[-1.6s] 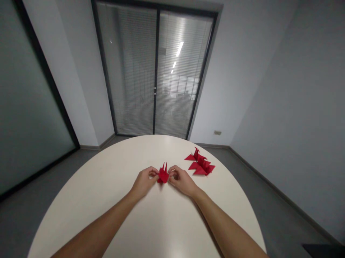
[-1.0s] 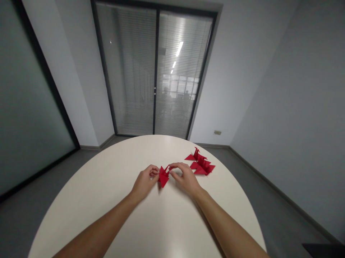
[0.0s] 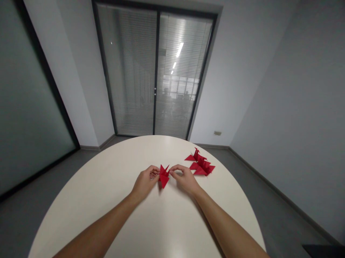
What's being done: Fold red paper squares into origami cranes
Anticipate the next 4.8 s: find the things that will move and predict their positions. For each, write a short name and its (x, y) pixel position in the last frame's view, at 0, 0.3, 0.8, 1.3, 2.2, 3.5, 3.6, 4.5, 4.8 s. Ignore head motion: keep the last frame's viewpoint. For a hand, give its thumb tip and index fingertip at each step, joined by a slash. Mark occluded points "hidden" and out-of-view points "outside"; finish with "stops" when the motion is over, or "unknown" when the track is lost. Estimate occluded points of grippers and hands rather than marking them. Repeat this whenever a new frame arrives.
red paper origami crane: (164, 177) (164, 177) (165, 178) (166, 179) (165, 176) (163, 187) stops
left hand: (160, 175)/(161, 173) (162, 175)/(161, 172) (162, 176)/(161, 172) (163, 177)/(162, 173) (162, 176)/(160, 170) (164, 180)/(166, 179) (164, 180)/(166, 181) (167, 181)/(166, 178) (165, 180)/(164, 178)
right hand: (171, 172)/(169, 172) (171, 171)/(169, 172) (170, 170)/(167, 169) (169, 173)/(166, 173) (170, 169)/(170, 166) (167, 181)/(165, 178) (166, 182)/(164, 178) (169, 181)/(166, 177) (170, 181)/(168, 176)

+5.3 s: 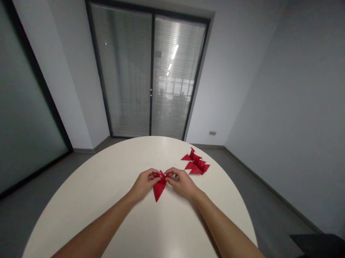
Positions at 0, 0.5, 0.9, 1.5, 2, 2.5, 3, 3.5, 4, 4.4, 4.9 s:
red paper origami crane: (160, 183) (161, 182) (161, 182) (172, 174) (208, 171) (206, 179) (205, 180) (206, 179) (208, 178) stops
left hand: (162, 178)/(161, 176) (158, 175)/(157, 175) (159, 175)/(159, 172) (152, 174)/(153, 172) (151, 178)/(153, 173) (151, 178)/(153, 173) (151, 178)/(153, 173) (151, 178)/(154, 173) (151, 177)/(153, 173) (151, 177)/(153, 172) (155, 177)/(155, 167)
right hand: (167, 179)/(164, 175) (168, 178)/(165, 175) (167, 178)/(163, 174) (178, 167)/(175, 164) (213, 169)/(213, 168) (211, 174)/(211, 175) (210, 175)/(211, 174) (210, 173)/(212, 173) (197, 168)/(198, 167) (189, 169)/(189, 168) (160, 173)/(164, 163)

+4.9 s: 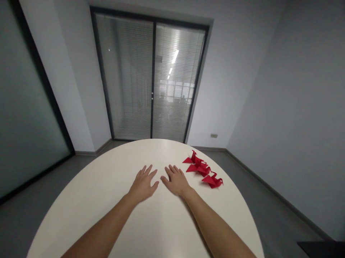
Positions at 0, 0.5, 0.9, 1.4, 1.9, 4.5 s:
red paper origami crane: (213, 182) (213, 182) (213, 182) (213, 182) (213, 182) (176, 185)
right hand: (162, 176)/(165, 167) (163, 180)/(166, 168) (163, 179)/(166, 168) (164, 179)/(166, 169) (181, 177)/(178, 176) (280, 209)/(286, 204)

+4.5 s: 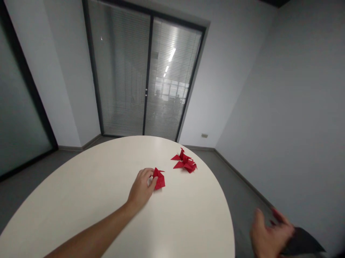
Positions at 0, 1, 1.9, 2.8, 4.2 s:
red paper origami crane: (158, 179) (146, 167) (148, 163) (146, 165) (146, 168)
left hand: (155, 177)/(157, 177) (145, 164)/(144, 164) (141, 162)/(139, 159) (146, 167)/(143, 158) (141, 163)/(141, 163)
right hand: (250, 200)/(256, 196) (145, 173)/(150, 166) (145, 165)/(144, 165) (148, 165)/(151, 157) (148, 165)/(156, 155)

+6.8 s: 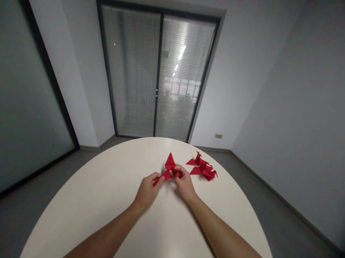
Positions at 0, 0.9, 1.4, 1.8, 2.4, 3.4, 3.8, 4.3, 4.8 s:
red paper origami crane: (169, 169) (161, 178) (161, 174) (165, 174) (162, 175) (164, 174) (165, 176) (163, 171) (158, 171)
left hand: (165, 177)/(165, 181) (160, 172)/(159, 174) (164, 175)/(162, 170) (164, 176)/(162, 175) (163, 174)/(163, 174) (161, 173)/(160, 173) (160, 173)/(159, 171) (161, 173)/(157, 166) (157, 172)/(158, 168)
right hand: (170, 171)/(173, 172) (168, 178)/(162, 173) (165, 179)/(164, 178) (161, 180)/(166, 178) (166, 177)/(163, 173) (164, 180)/(168, 174) (164, 177)/(167, 171) (165, 180)/(166, 169) (169, 182)/(163, 180)

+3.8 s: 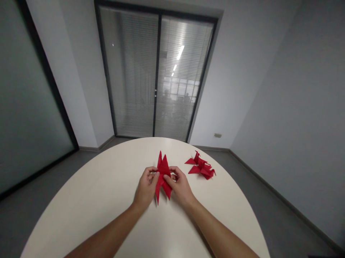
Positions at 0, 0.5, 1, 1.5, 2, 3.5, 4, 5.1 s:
red paper origami crane: (163, 175) (162, 170) (156, 170) (159, 170) (164, 169) (166, 169) (171, 173) (166, 177)
left hand: (159, 172)/(157, 170) (160, 172)/(156, 165) (155, 171)/(156, 167) (162, 174)/(157, 163) (164, 178)/(158, 165) (151, 173)/(156, 172) (158, 179)/(165, 170) (162, 186)/(161, 186)
right hand: (163, 176)/(165, 170) (163, 179)/(165, 169) (167, 181)/(161, 179) (167, 180)/(164, 178) (168, 179)/(165, 176) (165, 183)/(164, 172) (171, 180)/(168, 177) (173, 179)/(168, 176)

